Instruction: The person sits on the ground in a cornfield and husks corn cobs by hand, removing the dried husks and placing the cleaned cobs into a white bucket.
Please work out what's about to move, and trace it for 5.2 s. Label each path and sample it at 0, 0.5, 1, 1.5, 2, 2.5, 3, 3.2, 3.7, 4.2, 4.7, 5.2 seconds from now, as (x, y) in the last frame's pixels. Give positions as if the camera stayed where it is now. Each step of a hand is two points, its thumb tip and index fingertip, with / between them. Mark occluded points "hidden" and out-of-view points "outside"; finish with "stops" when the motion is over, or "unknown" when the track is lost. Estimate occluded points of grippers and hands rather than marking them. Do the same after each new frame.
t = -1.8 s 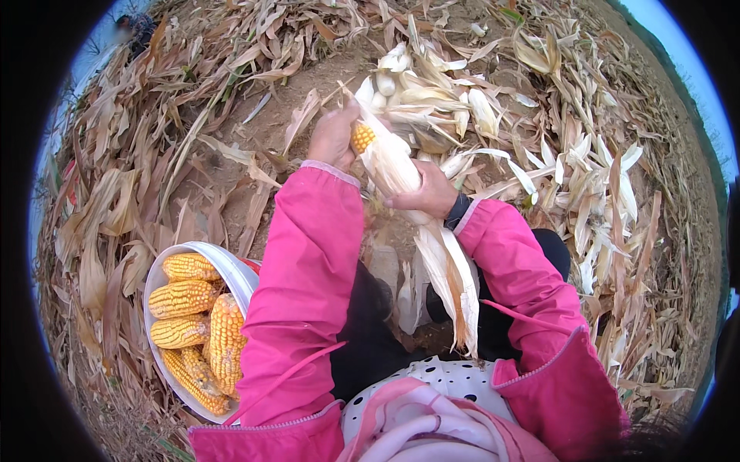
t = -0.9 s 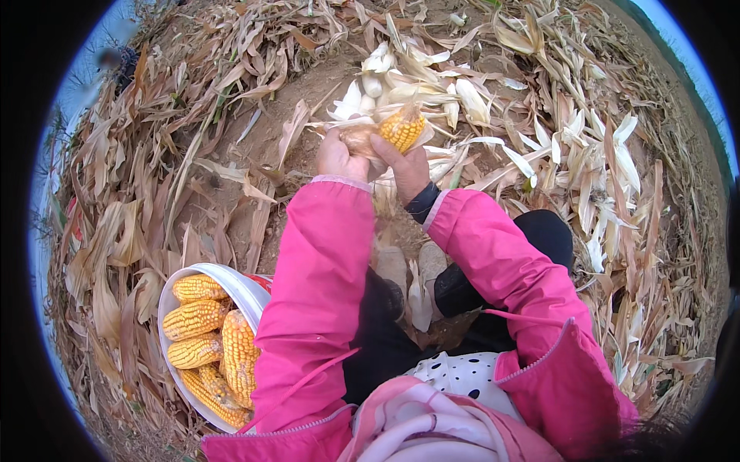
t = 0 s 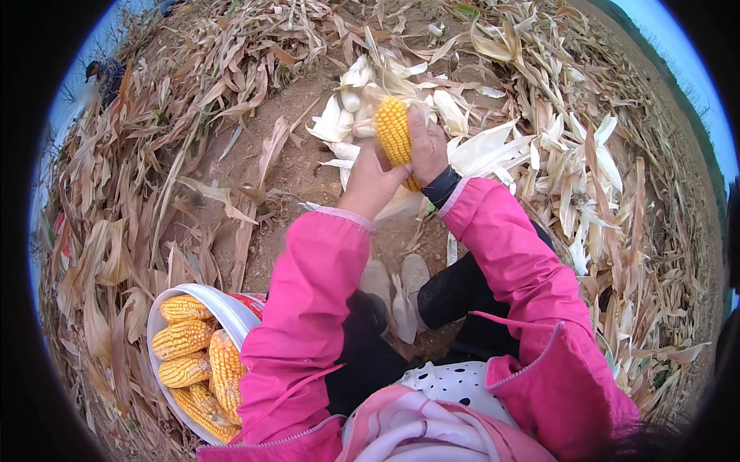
yellow corn cob: (394, 136) (381, 144) (364, 119) (405, 168) (373, 198) (386, 224) (394, 214) (393, 219) (330, 198) (377, 154) (387, 130) (382, 131)
bunch of pale corn husks: (468, 156) (454, 132) (405, 82) (425, 75) (411, 120) (416, 109) (400, 115) (397, 113) (403, 98) (559, 73) (410, 55) (393, 76)
left hand: (412, 168)/(395, 143) (385, 156)/(370, 126) (381, 143)/(359, 105) (391, 153)/(384, 137) (388, 155)/(378, 137) (404, 169)/(401, 146) (401, 132)/(412, 121) (406, 130)/(415, 122) (394, 162)/(384, 163) (389, 147)/(386, 139) (386, 106)/(397, 111) (391, 126)/(392, 124)
right hand: (416, 109)/(397, 120) (462, 96)/(450, 96) (487, 88)/(475, 100) (391, 164)/(400, 132) (418, 142)/(410, 128) (391, 128)/(380, 132) (423, 98)/(420, 100) (427, 93)/(422, 95) (410, 93)/(402, 96) (525, 71)/(518, 71) (411, 88)/(397, 89) (396, 94)/(384, 98)

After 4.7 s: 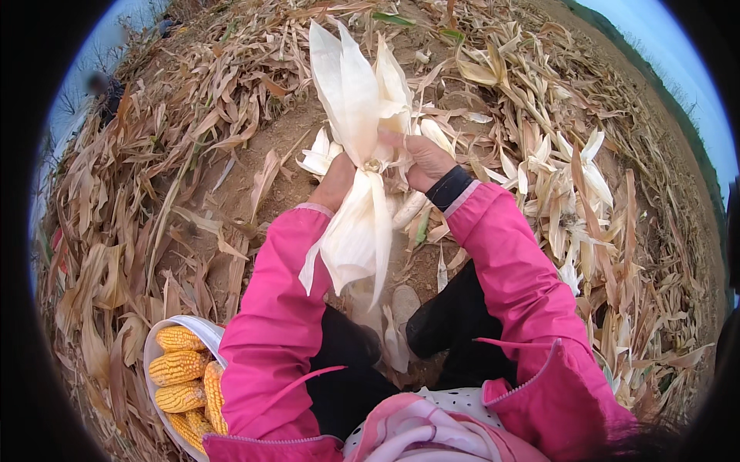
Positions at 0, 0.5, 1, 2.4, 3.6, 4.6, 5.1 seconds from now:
yellow corn cob: (370, 169) (368, 168) (361, 144) (336, 194) (326, 194) (332, 190) (345, 174)
bunch of pale corn husks: (391, 92) (378, 114) (405, 72) (350, 84) (416, 72) (404, 79) (356, 82)
left hand: (368, 144)/(380, 149) (376, 162)/(377, 160) (370, 136)/(371, 127) (339, 144)/(340, 135) (338, 165)/(332, 158) (338, 165)/(340, 153) (359, 186)/(344, 171)
right hand: (392, 126)/(379, 127) (379, 130)/(368, 134) (378, 99)/(368, 97) (338, 115)/(331, 120) (364, 102)/(370, 87) (380, 90)/(369, 97) (334, 124)/(340, 106)

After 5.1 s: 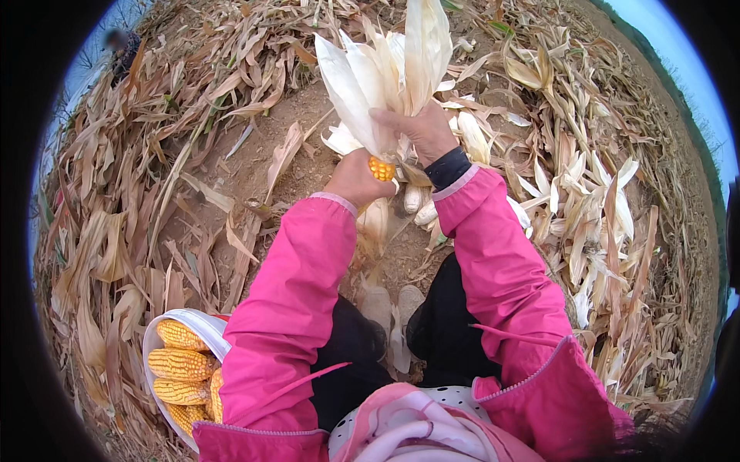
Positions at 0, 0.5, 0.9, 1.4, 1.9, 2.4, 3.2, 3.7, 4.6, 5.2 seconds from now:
yellow corn cob: (379, 171) (369, 169) (370, 170) (353, 172) (364, 150) (383, 174) (391, 151) (405, 184) (198, 413) (194, 405)
bunch of pale corn husks: (405, 67) (386, 80) (429, 65) (540, 97) (648, 168) (602, 276) stops
left hand: (394, 187)/(378, 166) (391, 176)/(381, 159) (392, 170)/(382, 152) (377, 160)/(366, 130) (386, 156)/(373, 132) (398, 180)/(393, 151) (411, 142)/(385, 125) (416, 156)/(377, 138) (220, 425)/(169, 398) (208, 425)/(173, 401)
right hand: (376, 116)/(384, 94) (363, 129)/(360, 116) (401, 98)/(401, 98) (520, 104)/(517, 101) (643, 193)/(666, 177) (407, 181)/(399, 172) (514, 162)/(516, 137) (414, 225)/(407, 208) (394, 262)/(393, 257) (400, 258)/(395, 250)

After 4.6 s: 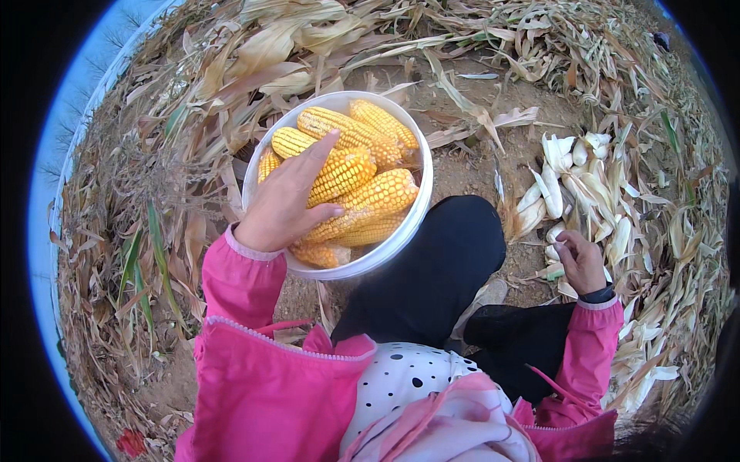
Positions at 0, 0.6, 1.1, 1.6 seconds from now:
left hand: (333, 206)/(337, 135) (315, 195)/(330, 142) (357, 258)/(359, 221) (349, 254)/(361, 216)
right hand: (561, 246)/(562, 243) (565, 248)/(568, 240) (614, 345)/(616, 342) (514, 393)/(514, 395)

